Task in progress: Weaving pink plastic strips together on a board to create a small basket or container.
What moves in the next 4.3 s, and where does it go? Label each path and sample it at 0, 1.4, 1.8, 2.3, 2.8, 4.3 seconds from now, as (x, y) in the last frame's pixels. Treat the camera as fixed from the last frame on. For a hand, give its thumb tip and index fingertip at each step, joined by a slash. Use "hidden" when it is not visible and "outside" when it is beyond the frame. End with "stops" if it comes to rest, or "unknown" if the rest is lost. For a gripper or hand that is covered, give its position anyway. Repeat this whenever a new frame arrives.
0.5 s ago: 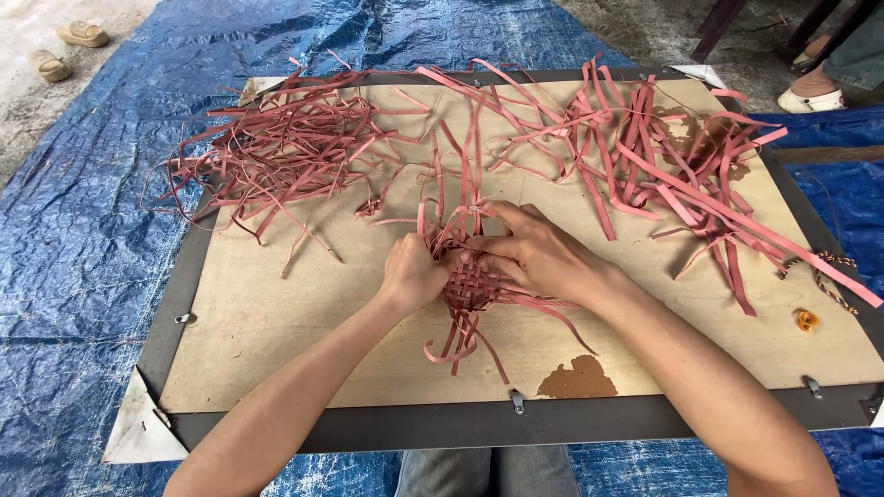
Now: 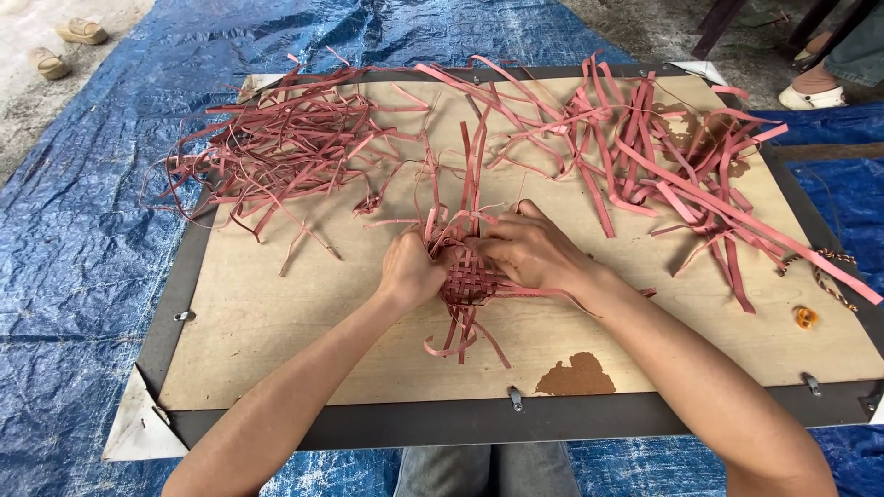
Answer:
partly woven pink strip basket: (468, 276) (461, 254) (468, 250) (467, 247) (465, 248) (456, 253)
left hand: (458, 252)/(442, 246) (415, 253)/(420, 220) (435, 222)/(439, 213) (427, 236)/(440, 226) (425, 237)/(437, 226) (418, 242)/(431, 228)
right hand: (489, 255)/(482, 256) (478, 235)/(482, 225) (482, 239)/(479, 228) (480, 233)/(480, 225) (477, 235)/(480, 233) (471, 239)/(473, 237)

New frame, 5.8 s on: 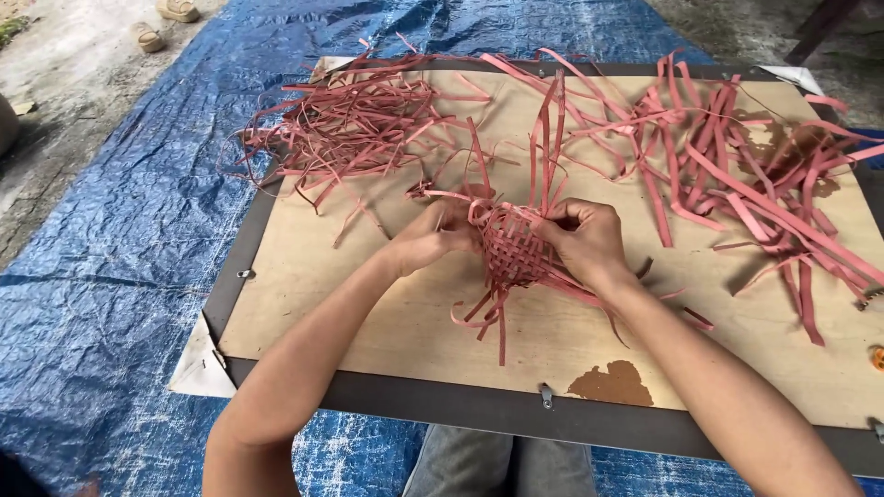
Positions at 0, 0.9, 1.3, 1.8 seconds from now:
left hand: (477, 248)/(494, 229) (491, 229)/(483, 224) (481, 220)/(462, 238) (477, 231)/(469, 231)

